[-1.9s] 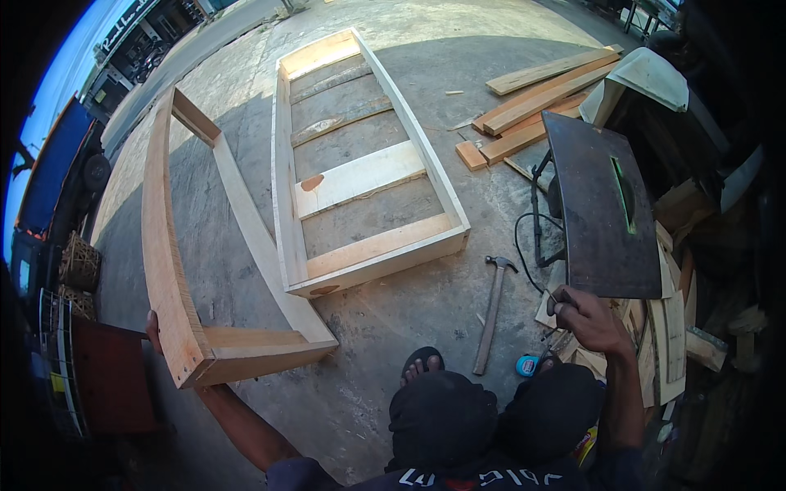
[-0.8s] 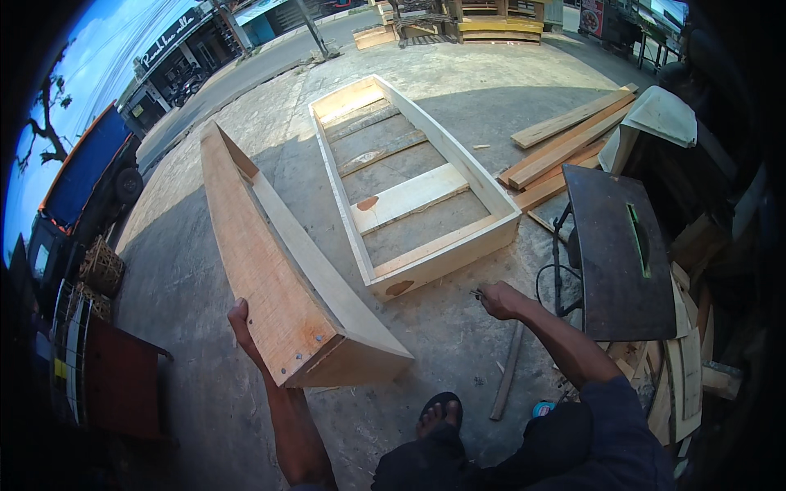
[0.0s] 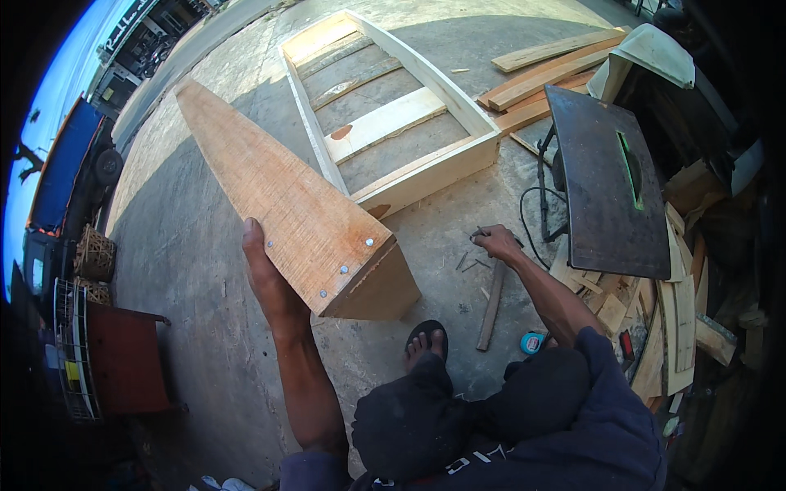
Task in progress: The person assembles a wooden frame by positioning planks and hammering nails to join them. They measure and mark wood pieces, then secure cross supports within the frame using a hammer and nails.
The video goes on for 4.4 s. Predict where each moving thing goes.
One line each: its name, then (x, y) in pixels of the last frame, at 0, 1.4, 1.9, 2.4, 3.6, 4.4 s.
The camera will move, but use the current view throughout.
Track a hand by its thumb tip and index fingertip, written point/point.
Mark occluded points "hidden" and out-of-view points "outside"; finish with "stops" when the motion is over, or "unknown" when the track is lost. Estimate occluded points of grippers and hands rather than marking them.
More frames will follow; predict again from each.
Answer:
open rectangular wooden frame: (292, 211) (258, 188) (258, 188) (258, 188) (273, 185) (275, 185)
claw hammer with wooden handle: (494, 297) (499, 237) (334, 119) (408, 164) (479, 164) hidden
steel nail: (476, 233) (278, 247) (275, 254) (284, 257) (285, 275) (285, 275)
left hand: (244, 225)/(273, 209) (308, 250)/(306, 242) (308, 253)/(304, 240) (311, 262)/(307, 242) (280, 234)/(337, 214) (285, 231)/(341, 215)
right hand: (473, 239)/(474, 238) (508, 261)/(515, 236) (480, 234)/(452, 98) (507, 250)/(483, 161) (536, 248)/(530, 150) (663, 287)/(597, 108)

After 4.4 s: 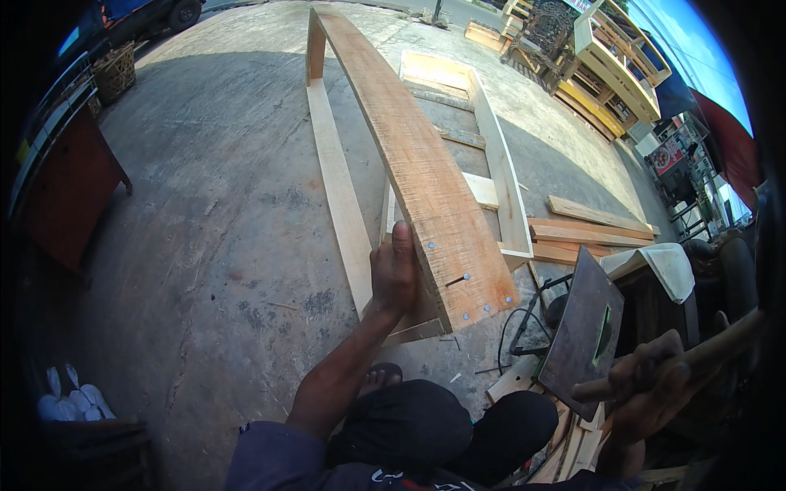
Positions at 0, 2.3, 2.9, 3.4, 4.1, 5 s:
open rectangular wooden frame: (395, 178) (397, 173) (398, 170) (401, 170) (378, 185) (295, 230)
claw hammer with wooden handle: (712, 354) (523, 312) (526, 296) (529, 331) (521, 341) (499, 385)
left hand: (394, 227)/(428, 245) (395, 226)/(426, 244) (395, 224)/(427, 243) (387, 230)/(421, 248) (332, 243)/(370, 233) (179, 328)/(197, 330)
right hand: (663, 368)/(660, 306) (573, 367)/(589, 322) (555, 354)/(571, 319) (557, 387)/(572, 353) (521, 373)/(527, 366) (433, 294)/(407, 299)

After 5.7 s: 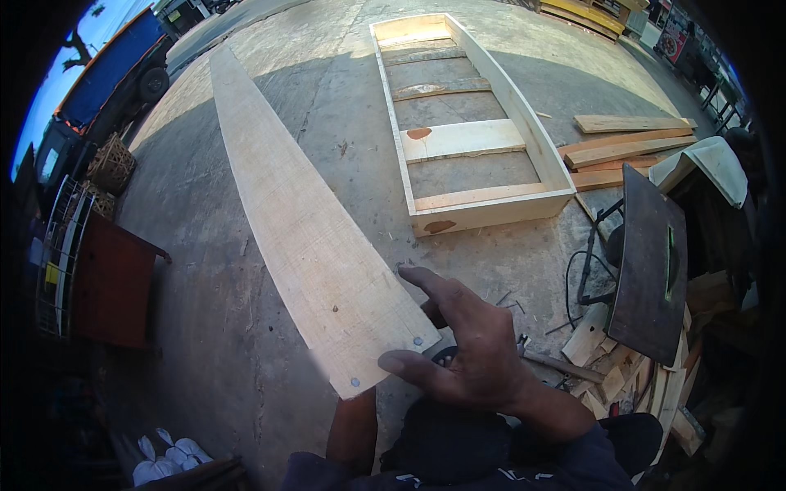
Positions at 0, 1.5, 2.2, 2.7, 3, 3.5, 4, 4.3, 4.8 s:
open rectangular wooden frame: (307, 233) (297, 273) (247, 331) (224, 335) (219, 338) (219, 333) (218, 314) (217, 306) (218, 300)
claw hammer with wooden handle: (555, 363) hidden (531, 351) (288, 260) (245, 262) (256, 257) (320, 329) (310, 346) (315, 383)
left hand: (319, 303)/(337, 277) (248, 392)/(293, 337) (179, 410)/(174, 399) (215, 429)/(194, 393) (210, 435)/(203, 397) (209, 435)/(208, 391) (271, 424)/(209, 385) (266, 424)/(209, 385) unknown
right hand: (388, 354)/(417, 263) (332, 360)/(280, 339) (519, 350)/(513, 337) (233, 342)/(245, 342) (232, 372)/(238, 368) (230, 363)/(239, 360) (303, 338)/(295, 322) (309, 351)/(295, 326) (315, 388)/(293, 369)

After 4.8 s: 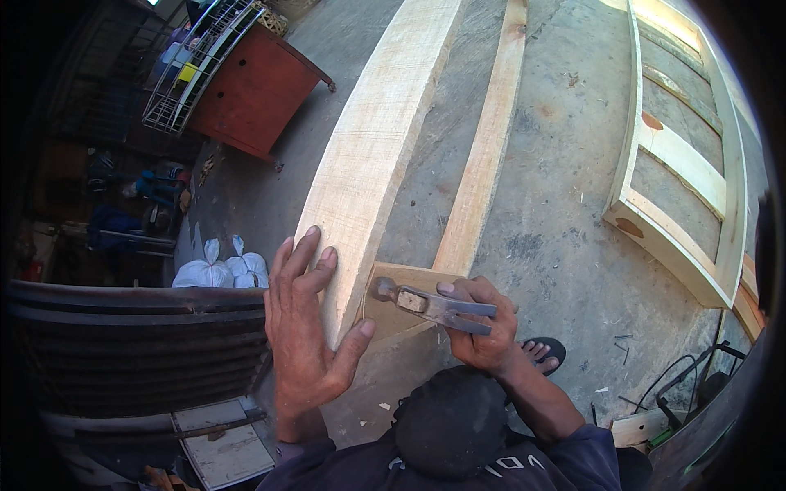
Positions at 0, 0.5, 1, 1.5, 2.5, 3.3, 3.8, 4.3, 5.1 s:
open rectangular wooden frame: (402, 164) (406, 159) (533, 136) (524, 118) (470, 71) stops
claw hammer with wooden handle: (445, 307) (483, 281) (584, 343) (584, 343) (580, 335) (626, 270) (634, 261) (559, 261) (551, 257)
steel nail: hidden hidden hidden (617, 340) (491, 184) (444, 109) (440, 138) (445, 143) (461, 151)
right hand: (441, 312)/(441, 286) (476, 284)/(477, 258) (615, 337)/(621, 330) (619, 346)/(622, 338) (578, 331)/(596, 316) (610, 291)/(630, 246) (609, 289)/(638, 241) (547, 299)/(578, 256) (544, 299)/(567, 254)

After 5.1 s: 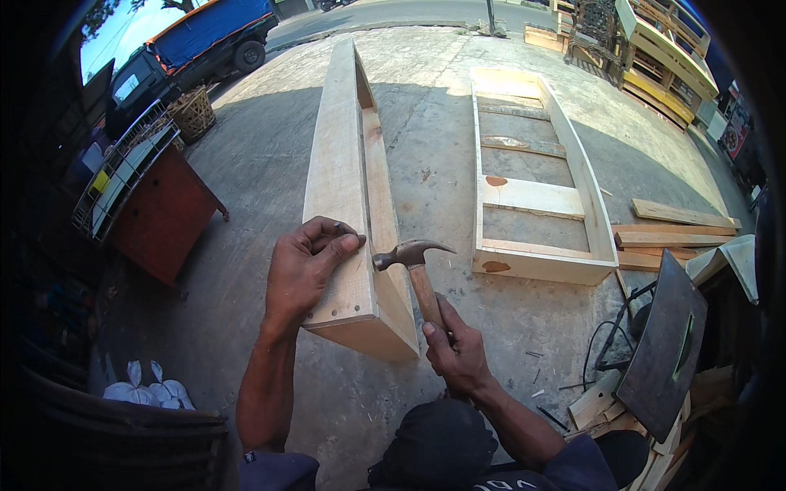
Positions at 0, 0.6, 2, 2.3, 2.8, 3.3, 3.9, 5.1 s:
claw hammer with wooden handle: (425, 295) (456, 262) (467, 183) (427, 291) (438, 243) (315, 197) (384, 77) (347, 162)
steel nail: (345, 228) (349, 227) (356, 246) stops
left hand: (358, 235)/(354, 235) (361, 237)/(357, 236) (410, 304)/(334, 264) (381, 299)/(338, 272) (381, 300)/(339, 274) (394, 299)/(346, 277) (396, 298)/(351, 278) (394, 302)/(351, 286)
right hand: (432, 325)/(438, 292) (458, 295)/(465, 254) (495, 239)/(496, 191) (435, 314)/(441, 287) (459, 288)/(460, 251) (456, 197)/(443, 158) (462, 158)/(466, 140) (460, 204)/(464, 156)

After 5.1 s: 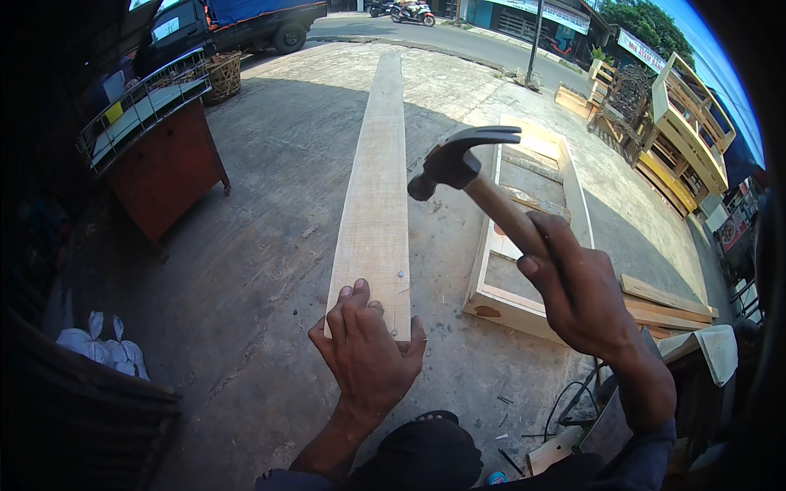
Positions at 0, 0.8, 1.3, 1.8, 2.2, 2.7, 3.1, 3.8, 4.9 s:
open rectangular wooden frame: (376, 203) (377, 211) (381, 206) (369, 234) (382, 238) (374, 216) (374, 216) (374, 216) (378, 211)
claw hammer with wooden handle: (501, 209) (452, 337) (466, 333) (493, 399) (494, 435) (494, 435) (494, 435) (508, 304) (724, 209)
steel nail: hidden hidden hidden hidden (497, 402) (467, 373) (438, 364) (393, 288) (402, 294)
left hand: (411, 329)/(378, 306) (409, 322)/(357, 320) (416, 319)/(352, 323) (378, 317)/(347, 297) (401, 355)/(379, 326) (469, 389)/(463, 361) (429, 376)/(426, 367) (397, 291)/(374, 266) (352, 311)/(295, 224)
right hand: (522, 259)/(533, 217) (502, 363)/(514, 337) (488, 338)/(497, 305) (465, 396)/(468, 402) (503, 407)/(504, 401) (469, 383)/(470, 373) (444, 400)/(450, 381) (506, 355)/(511, 322) (639, 291)/(638, 219)

